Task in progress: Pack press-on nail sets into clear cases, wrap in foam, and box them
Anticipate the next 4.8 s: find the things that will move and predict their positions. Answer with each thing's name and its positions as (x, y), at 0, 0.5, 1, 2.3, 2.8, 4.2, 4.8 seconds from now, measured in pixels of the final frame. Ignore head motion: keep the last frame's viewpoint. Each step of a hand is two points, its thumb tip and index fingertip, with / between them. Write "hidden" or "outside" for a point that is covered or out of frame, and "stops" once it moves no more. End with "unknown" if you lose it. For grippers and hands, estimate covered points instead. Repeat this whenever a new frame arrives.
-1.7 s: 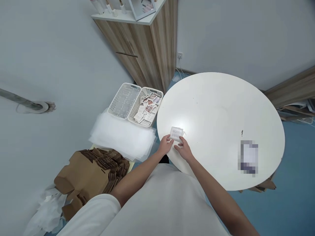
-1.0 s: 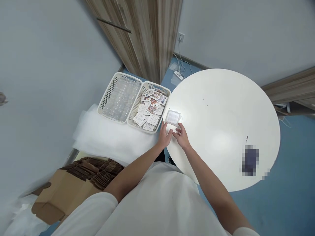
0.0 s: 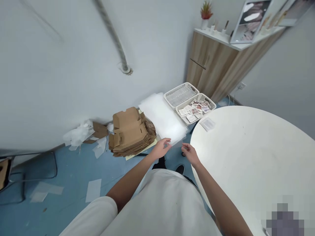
brown cardboard mailer box: (129, 128) (131, 127) (132, 128) (133, 126) (160, 127) (223, 168) (228, 170)
left hand: (171, 145)/(172, 140) (132, 143)/(130, 138) (131, 146)/(130, 141) (121, 143)/(123, 139) (150, 138)/(143, 126) (208, 152)/(207, 151) (210, 151)/(212, 145)
right hand: (182, 148)/(182, 144) (147, 135)/(146, 128) (143, 129)/(142, 128) (142, 127)/(148, 117) (166, 137)/(178, 129) (244, 203)/(247, 201) (240, 203)/(250, 208)

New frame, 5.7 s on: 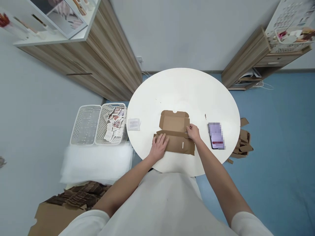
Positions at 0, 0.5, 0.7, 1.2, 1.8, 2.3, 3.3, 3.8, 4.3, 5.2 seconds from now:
brown cardboard mailer box: (175, 135) (172, 138) (173, 140) (170, 142) (169, 143) (168, 143) (168, 145) (168, 147) (172, 146) (177, 143)
left hand: (164, 150)/(170, 138) (164, 151)/(171, 137) (164, 155)/(169, 139) (151, 152)/(155, 142) (153, 152)/(154, 141) (152, 151)/(152, 146) (154, 152)/(155, 147) (158, 166)/(158, 144) (162, 164)/(161, 142) (174, 164)/(169, 142)
right hand: (188, 127)/(188, 130) (179, 146)/(184, 131) (176, 157)/(176, 140) (175, 159)/(175, 142) (174, 160)/(174, 144) (173, 160)/(173, 144) (171, 166)/(171, 146) (173, 166)/(171, 146) (186, 163)/(197, 153) (189, 153)/(191, 148)

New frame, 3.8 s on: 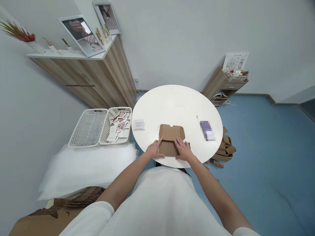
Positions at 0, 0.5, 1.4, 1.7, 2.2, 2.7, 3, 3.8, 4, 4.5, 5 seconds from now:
foam-wrapped press-on nail case: (139, 125) (139, 125) (139, 125) (139, 125) (139, 125) (139, 125) (139, 125) (139, 125) (139, 125) (139, 123) (145, 128)
brown cardboard mailer box: (171, 141) (174, 140) (178, 137) (181, 138) (183, 136) (184, 128) stops
left hand: (165, 157)/(163, 138) (168, 155)/(165, 137) (178, 154)/(171, 136) (181, 153)/(173, 136) (180, 150)/(173, 143) (181, 145)/(176, 136) (180, 148)/(173, 138) (159, 149)/(157, 143) (147, 143)/(143, 138) (144, 131)/(136, 124) (143, 132)/(140, 128)
right hand: (177, 158)/(174, 139) (188, 151)/(196, 143) (189, 144)/(189, 141) (192, 145)/(191, 142) (193, 147)/(193, 143) (194, 142)/(194, 137) (194, 144)/(195, 138) (174, 151)/(172, 146) (160, 145)/(159, 143) (145, 125)/(148, 124) (148, 129)/(151, 127)

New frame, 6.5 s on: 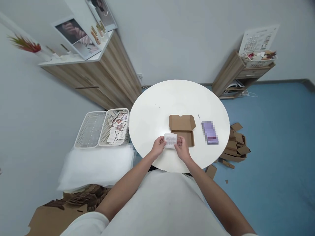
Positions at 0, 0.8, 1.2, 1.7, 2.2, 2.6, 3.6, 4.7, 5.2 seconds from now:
foam-wrapped press-on nail case: (170, 140) (183, 138) (184, 139) (184, 143) (184, 143) (184, 143) (184, 143) hidden hidden
brown cardboard mailer box: (182, 130) (182, 130) (182, 130) (182, 134) (182, 136) (182, 135) (184, 141) (182, 144) (181, 145)
left hand: (167, 142)/(167, 138) (179, 144)/(180, 137) (178, 146)/(179, 140) (174, 149)/(172, 141) (168, 130)/(166, 131) (167, 121)/(168, 126) (164, 131)/(172, 133) (173, 155)/(171, 145) (174, 158)/(172, 146)
right hand: (176, 145)/(178, 137) (187, 145)/(184, 140) (187, 146)/(185, 140) (189, 149)/(190, 142) (197, 133)/(196, 132) (199, 125)/(191, 128) (205, 135)/(194, 133) (193, 158)/(194, 148) (192, 161)/(191, 149)

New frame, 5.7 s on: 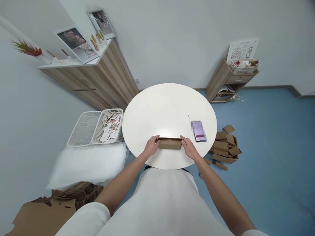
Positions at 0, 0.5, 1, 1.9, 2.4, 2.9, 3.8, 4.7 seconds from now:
brown cardboard mailer box: (170, 143) (170, 143) (170, 143) (169, 144) (169, 144) (166, 145) (169, 155) (220, 182)
left hand: (159, 141)/(160, 136) (160, 140)/(160, 136) (160, 142)/(160, 137) (159, 144)/(158, 138) (158, 145)/(158, 139) (158, 153)/(155, 144) unknown
right hand: (182, 141)/(180, 136) (182, 138)/(179, 135) (182, 139)/(179, 136) (181, 143)/(180, 139) (181, 145)/(180, 139) (178, 153)/(177, 147) (173, 161)/(181, 155) (234, 188)/(236, 186)

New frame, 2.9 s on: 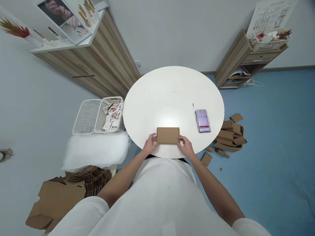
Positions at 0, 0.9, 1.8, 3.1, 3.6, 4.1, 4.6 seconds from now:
brown cardboard mailer box: (168, 136) (169, 145) (223, 174) hidden hidden hidden hidden
right hand: (179, 144)/(179, 138) (174, 152)/(182, 146) (235, 180)/(238, 178) (240, 186)/(240, 185) (174, 147)/(175, 142) (155, 142)/(155, 140) (138, 136)/(140, 134)

